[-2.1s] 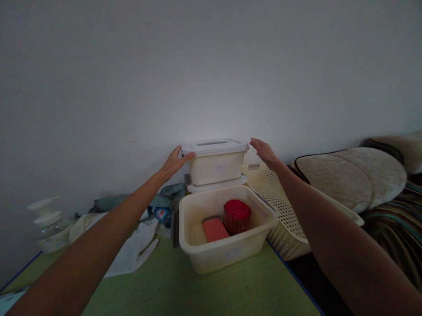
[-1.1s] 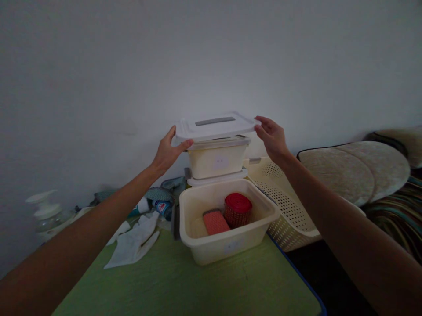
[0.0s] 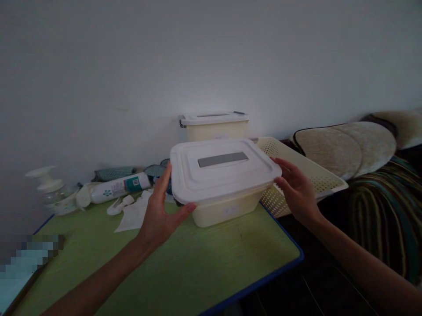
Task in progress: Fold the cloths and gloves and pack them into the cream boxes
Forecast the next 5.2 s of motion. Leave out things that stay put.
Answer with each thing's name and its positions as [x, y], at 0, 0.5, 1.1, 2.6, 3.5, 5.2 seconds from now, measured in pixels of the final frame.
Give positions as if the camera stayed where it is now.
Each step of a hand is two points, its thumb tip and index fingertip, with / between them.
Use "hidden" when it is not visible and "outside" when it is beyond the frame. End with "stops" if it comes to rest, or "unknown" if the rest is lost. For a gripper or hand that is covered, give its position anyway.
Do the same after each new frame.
white lid with grey handle: [224, 165] [224, 175] [224, 177] [225, 177] stops
left hand: [194, 200]/[170, 162] [195, 205]/[179, 176] [184, 192]/[181, 184] [196, 191]/[169, 173] [195, 190]/[174, 168] [198, 165]/[192, 150]
right hand: [272, 176]/[274, 159] [268, 182]/[266, 170] [267, 175]/[266, 175] [257, 171]/[265, 166] [255, 172]/[262, 167] [233, 156]/[232, 147]

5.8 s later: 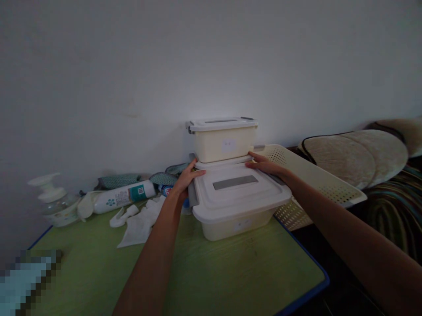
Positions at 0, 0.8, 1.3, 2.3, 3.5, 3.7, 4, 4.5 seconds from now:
white lid with grey handle: [237, 186] [237, 186] [237, 186] [237, 186] [237, 186] [237, 186] [236, 193] [229, 175]
cream box containing red items: [239, 222] [239, 222] [239, 222] [239, 222] [239, 222] [239, 222] [236, 212] [228, 189]
cream box with latched white lid: [225, 162] [223, 157] [226, 138] [254, 179] [249, 179] [247, 178] [244, 170] [233, 153]
empty cream box with grey latches: [225, 143] [224, 125] [229, 84] [285, 73] [270, 92] [267, 94] [258, 96] [238, 100]
white lid with grey handle: [223, 123] [223, 105] [227, 51] outside [272, 23] [270, 27] [260, 40] [239, 64]
left hand: [206, 171]/[202, 157] [206, 157]/[198, 142] [202, 134]/[198, 116] [202, 175]/[197, 139] [224, 182]/[200, 135] [225, 189]/[200, 139] [223, 181]/[201, 137] [213, 161]/[198, 130]
right hand: [245, 164]/[241, 152] [245, 151]/[243, 141] [254, 122]/[251, 116] [308, 154]/[297, 137] [296, 146]/[297, 138] [278, 162]/[294, 132] [269, 162]/[288, 129] [250, 148]/[266, 123]

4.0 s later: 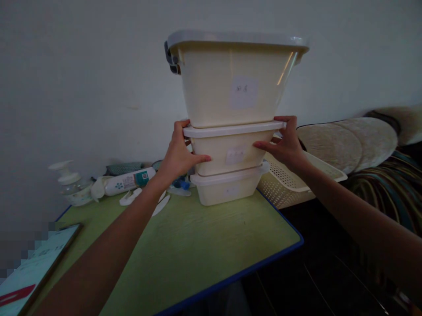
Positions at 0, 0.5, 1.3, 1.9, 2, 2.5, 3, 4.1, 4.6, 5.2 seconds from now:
white lid with grey handle: [229, 176] [225, 161] [219, 152] stops
cream box containing red items: [228, 190] [223, 172] [218, 161] [220, 160] [221, 159] stops
cream box with latched white lid: [232, 150] [225, 139] [219, 133] [220, 133] stops
empty cream box with grey latches: [236, 84] [227, 89] [218, 91] [219, 91] [221, 93] [221, 93] [221, 93] [240, 130] [228, 194] [224, 210]
white lid with grey handle: [237, 38] [227, 55] [219, 63] [219, 65] [220, 67] [220, 70] [220, 69] [238, 80] [226, 160] [224, 178]
left hand: [214, 159]/[195, 123] [208, 146]/[194, 118] [205, 139]/[193, 115] [207, 138]/[194, 114] [207, 138]/[194, 115] [205, 122]/[191, 114] [208, 111]/[200, 105] [208, 155]/[191, 132] [204, 206]/[191, 189] [201, 215]/[196, 203]
right hand: [254, 144]/[272, 115] [242, 135]/[257, 112] [233, 129]/[245, 111] [233, 128]/[246, 111] [233, 128]/[246, 112] [241, 112]/[247, 108] [238, 106]/[240, 110] [272, 145]/[275, 127] [254, 201]/[257, 184] [245, 211]/[250, 200]

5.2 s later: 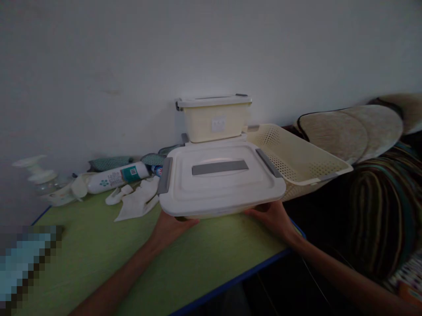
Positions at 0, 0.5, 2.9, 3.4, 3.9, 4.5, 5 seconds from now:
left hand: [195, 214]/[191, 201] [196, 219]/[192, 200] [179, 175]/[173, 155] stops
right hand: [244, 208]/[249, 196] [243, 208]/[247, 196] [253, 160]/[244, 149] [252, 163]/[238, 152] unknown

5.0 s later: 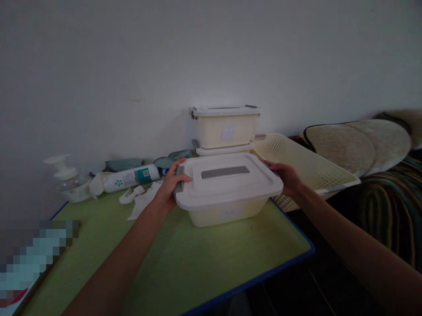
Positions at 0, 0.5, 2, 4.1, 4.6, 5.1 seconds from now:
white lid with grey handle: [227, 176] [227, 176] [227, 176] [235, 117] [234, 111] [227, 108]
left hand: [192, 178]/[186, 160] [193, 179]/[187, 160] [177, 177]/[179, 168] unknown

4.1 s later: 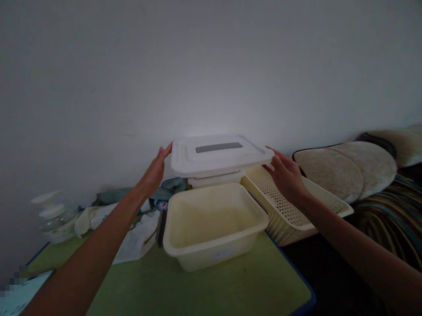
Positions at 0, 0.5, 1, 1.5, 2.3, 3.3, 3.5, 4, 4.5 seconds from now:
white lid with grey handle: [220, 152] [220, 144] [215, 140] stops
right hand: [271, 156]/[262, 147] [260, 143]/[252, 139] [250, 138]/[244, 138] [248, 138]/[244, 137] [249, 137]/[244, 137] [253, 138]/[251, 135] [260, 153]/[256, 153] [253, 193]/[241, 194] [240, 204]/[235, 198]

